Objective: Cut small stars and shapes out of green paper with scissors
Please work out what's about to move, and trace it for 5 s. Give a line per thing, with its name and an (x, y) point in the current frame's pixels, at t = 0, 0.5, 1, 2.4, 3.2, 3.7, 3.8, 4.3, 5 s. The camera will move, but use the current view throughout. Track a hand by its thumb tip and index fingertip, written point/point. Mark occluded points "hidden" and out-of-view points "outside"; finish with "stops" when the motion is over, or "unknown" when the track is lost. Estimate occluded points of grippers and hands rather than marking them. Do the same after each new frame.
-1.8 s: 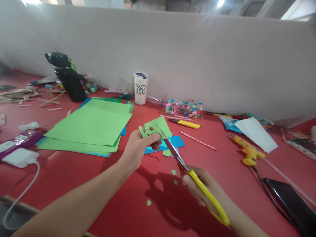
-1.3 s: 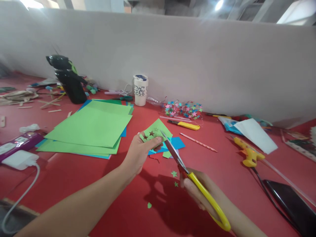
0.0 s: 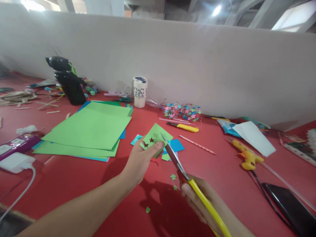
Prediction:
small green paper with star cutouts: (156, 136) (156, 137) (156, 136) (158, 128) (156, 127) (160, 129) (159, 129) (162, 130) (163, 132)
left hand: (164, 142)/(162, 143) (164, 141)/(161, 143) (164, 140)/(160, 144) (159, 139)/(157, 141) (156, 135)/(155, 143) (158, 137)/(156, 144) (158, 137)/(156, 143) (157, 135)/(155, 141) (159, 138)/(158, 142)
right hand: (181, 181)/(187, 197) (181, 181)/(187, 195) (179, 179)/(191, 194) (177, 179)/(187, 187) (178, 181)/(191, 189) (180, 178)/(192, 191) (179, 178)/(191, 191) (180, 181)/(189, 194) (182, 181)/(187, 195)

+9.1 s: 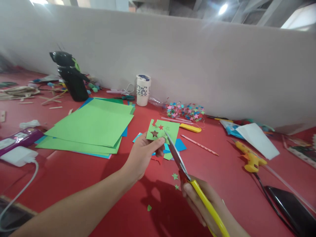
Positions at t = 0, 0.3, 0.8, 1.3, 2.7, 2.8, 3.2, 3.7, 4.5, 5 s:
small green paper with star cutouts: (163, 131) (163, 131) (163, 130) (165, 128) (169, 132) (169, 132) (169, 131) (168, 131) (170, 131) (171, 131)
left hand: (166, 137)/(163, 143) (165, 137)/(162, 143) (164, 137)/(161, 142) (162, 134)/(157, 137) (161, 137)/(155, 141) (161, 137)/(156, 142) (162, 138)/(160, 140) (162, 138)/(158, 141) (163, 137)/(162, 140) (162, 135)/(161, 139)
right hand: (183, 180)/(186, 196) (181, 179)/(188, 195) (183, 179)/(191, 195) (181, 177)/(191, 192) (185, 183)/(191, 196) (186, 183)/(190, 196) (189, 184)/(191, 198) (188, 183)/(189, 199) (183, 181)/(190, 197) (183, 181)/(188, 197)

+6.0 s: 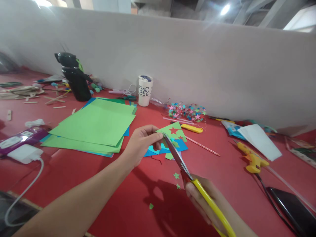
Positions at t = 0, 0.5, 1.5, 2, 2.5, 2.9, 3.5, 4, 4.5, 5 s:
small green paper with star cutouts: (172, 133) (171, 132) (170, 130) (171, 131) (171, 130) (171, 130) (172, 129) (172, 129) (171, 129) (169, 127)
right hand: (183, 180)/(192, 197) (182, 180)/(193, 196) (185, 179)/(191, 193) (186, 178)/(186, 195) (187, 178)/(187, 196) (185, 179)/(189, 196) (184, 178)/(190, 194) (179, 180)/(189, 191) (178, 179)/(189, 190) (178, 177)/(189, 186)

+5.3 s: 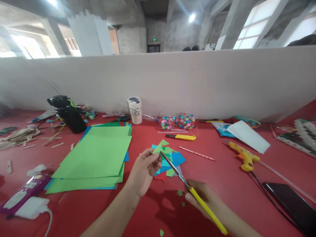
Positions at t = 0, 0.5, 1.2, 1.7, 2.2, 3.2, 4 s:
yellow-handled scissors: (190, 189) (190, 195) (193, 197) stops
small green paper with star cutouts: (162, 149) (163, 155) (164, 164) (164, 161) (165, 163) stops
left hand: (160, 155)/(156, 156) (156, 157)/(151, 154) (158, 163)/(153, 154) (157, 160)/(155, 163) (158, 163)/(156, 165) stops
right hand: (180, 192)/(191, 199) (185, 203)/(193, 210) (187, 200)/(199, 214) (184, 198)/(193, 212) (187, 203)/(197, 217) (185, 199)/(196, 214) (185, 198)/(197, 211)

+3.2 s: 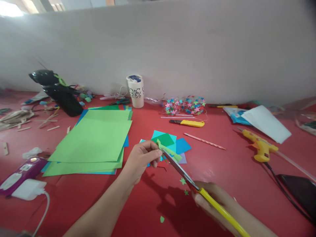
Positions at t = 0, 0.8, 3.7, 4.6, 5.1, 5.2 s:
left hand: (163, 151)/(158, 156) (162, 151)/(157, 155) (162, 150)/(159, 156) (163, 149)/(160, 153) (162, 147)/(158, 150) (161, 147)/(158, 148)
right hand: (193, 193)/(202, 206) (192, 191)/(203, 202) (187, 191)/(195, 206) (183, 192)/(199, 199) (185, 192)/(199, 199) (188, 193)/(199, 202)

